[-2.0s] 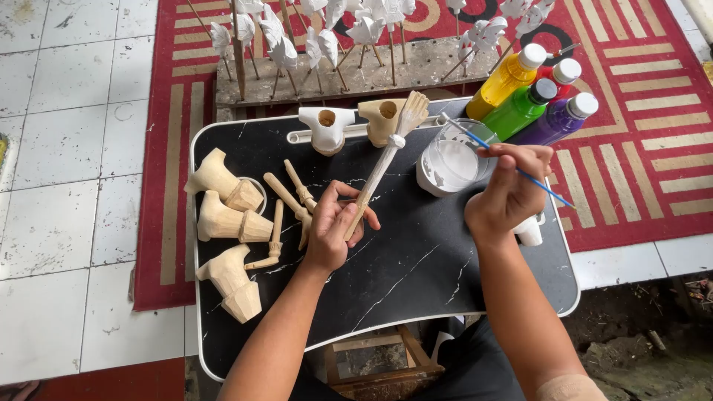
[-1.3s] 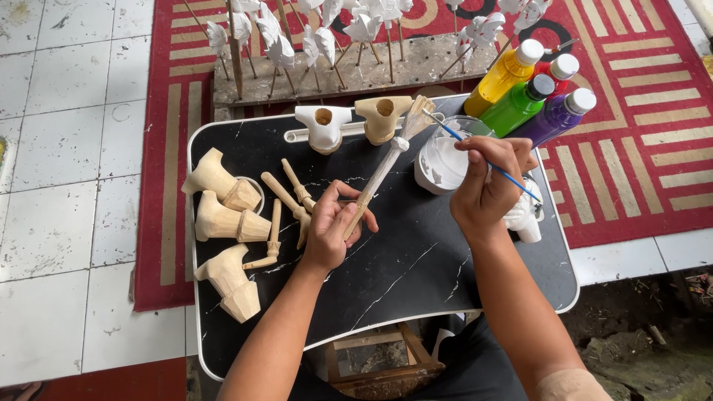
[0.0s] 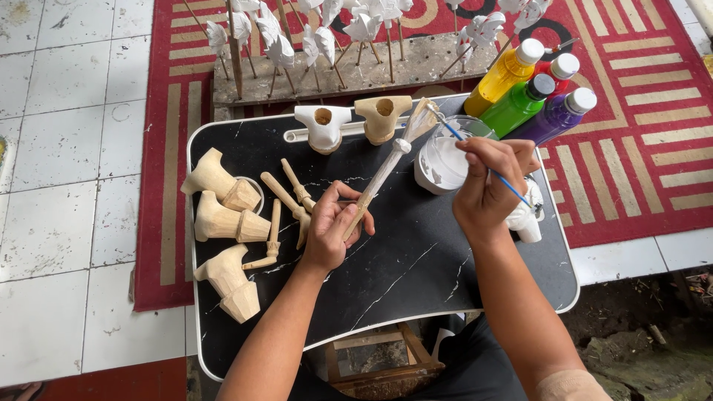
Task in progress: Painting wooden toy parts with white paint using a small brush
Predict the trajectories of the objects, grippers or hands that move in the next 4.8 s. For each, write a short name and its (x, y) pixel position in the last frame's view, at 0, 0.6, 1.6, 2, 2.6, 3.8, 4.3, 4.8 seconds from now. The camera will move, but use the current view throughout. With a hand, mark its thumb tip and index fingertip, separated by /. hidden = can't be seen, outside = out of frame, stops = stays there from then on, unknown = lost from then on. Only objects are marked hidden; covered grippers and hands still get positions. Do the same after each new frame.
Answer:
small blue paintbrush: (481, 157) (489, 155) (493, 152) (484, 161) (478, 166) (493, 153) (477, 164) (464, 173)
right hand: (472, 151)/(462, 141) (485, 150)/(469, 143) (493, 149)/(477, 140) (479, 159)/(462, 151) (469, 160)/(456, 153) (493, 150)/(477, 143) (472, 158)/(456, 155) (451, 166)/(441, 161)

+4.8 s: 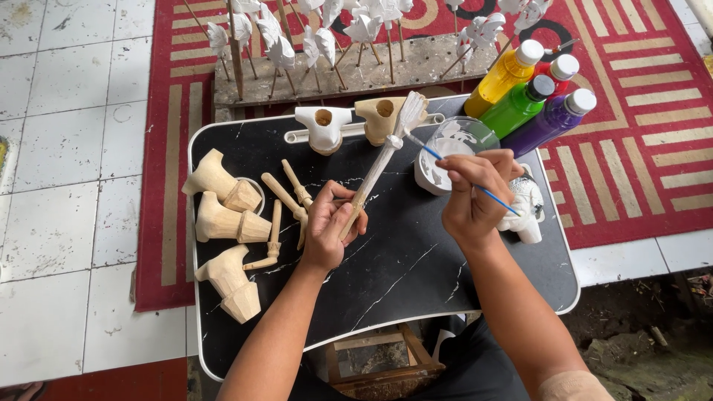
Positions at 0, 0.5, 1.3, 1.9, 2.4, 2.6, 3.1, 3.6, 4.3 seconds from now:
small blue paintbrush: (462, 174) (481, 162) (468, 166) (481, 163) (491, 154) (480, 160) (494, 153) (490, 157) (495, 144)
right hand: (449, 167)/(439, 162) (475, 159)/(462, 150) (459, 163)/(448, 158) (475, 161)/(461, 154) (489, 150)/(472, 142) (477, 157)/(462, 150) (493, 148)/(477, 141) (486, 149)/(469, 144) (486, 129)/(473, 144)

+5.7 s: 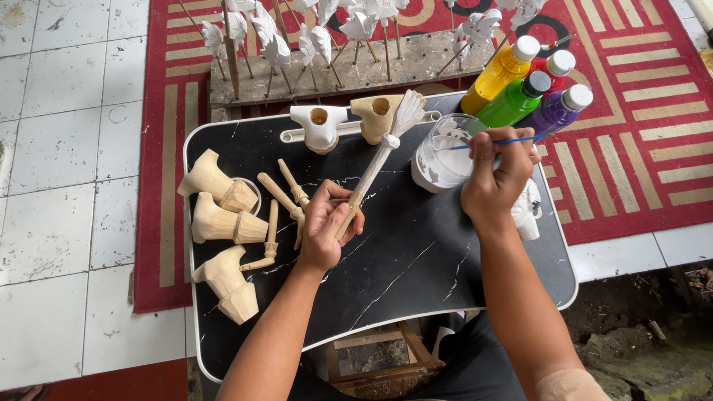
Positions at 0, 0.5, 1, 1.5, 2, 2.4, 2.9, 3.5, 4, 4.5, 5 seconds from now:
small blue paintbrush: (491, 144) (512, 149) (484, 154) (476, 162) (480, 154) (477, 160) (474, 165) (481, 156) (478, 154) (474, 159) (482, 154)
right hand: (484, 129)/(470, 147) (519, 143)/(501, 146) (482, 151)/(469, 139) (475, 160)/(458, 152) (476, 152)/(462, 145) (469, 155)/(457, 147) (466, 163)/(452, 154) (477, 154)/(463, 145) (474, 153)/(462, 143) (465, 154)/(452, 149) (479, 149)/(464, 140)

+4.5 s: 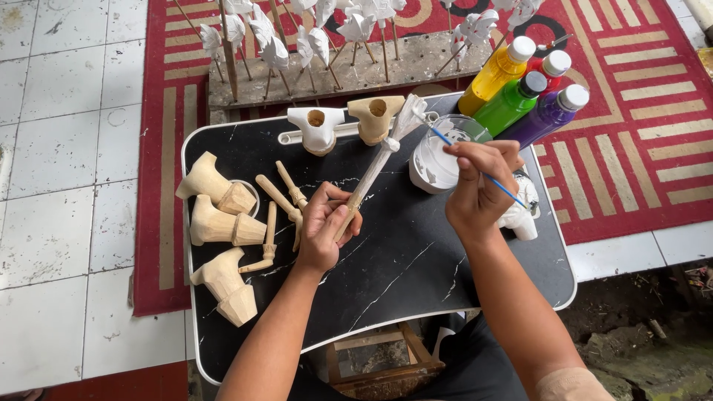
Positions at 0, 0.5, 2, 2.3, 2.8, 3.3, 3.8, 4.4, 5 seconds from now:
small blue paintbrush: (471, 160) (479, 155) (478, 161) (476, 156) (477, 162) (463, 171) (469, 163) (483, 148) (487, 147)
right hand: (462, 156)/(449, 150) (476, 151)/(461, 141) (472, 155)/(456, 147) (472, 152)/(457, 145) (469, 156)/(453, 148) (455, 169)/(439, 163) (461, 158)/(449, 151) (483, 147)/(467, 137) (490, 145)/(473, 136)

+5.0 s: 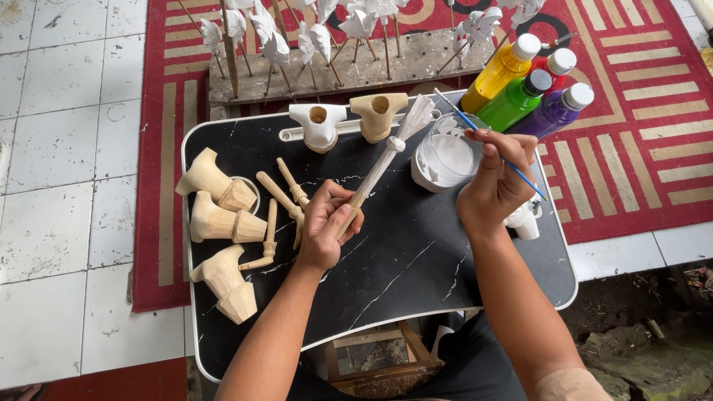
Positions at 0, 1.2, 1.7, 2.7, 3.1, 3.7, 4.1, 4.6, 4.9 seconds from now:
small blue paintbrush: (490, 145) (491, 156) (477, 165) (477, 158) (471, 166) (476, 163) (465, 169) (475, 165) (469, 164)
right hand: (493, 143)/(475, 134) (489, 147)/(469, 144) (476, 160)/(457, 158) (473, 154)/(460, 148) (465, 159)/(449, 154) (473, 161)/(457, 152) (460, 165)/(445, 157) (470, 162)/(455, 150) (465, 160)/(449, 150)

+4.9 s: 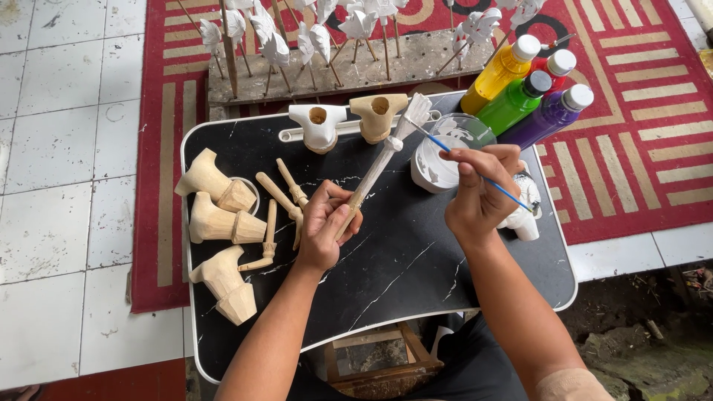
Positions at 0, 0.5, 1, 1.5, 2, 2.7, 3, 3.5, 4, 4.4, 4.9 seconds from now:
small blue paintbrush: (469, 165) (480, 154) (481, 154) (518, 156) (484, 144) (515, 162) (472, 174) (460, 180) (465, 172) (463, 171) (458, 177)
right hand: (465, 161)/(449, 152) (480, 154)/(464, 141) (480, 151)/(464, 140) (527, 149)/(504, 152) (470, 133)/(463, 150) (527, 156)/(504, 157) (475, 172)/(454, 161) (456, 181)/(441, 170) (461, 174)/(445, 161) (461, 171)/(445, 160) (451, 175)/(435, 167)

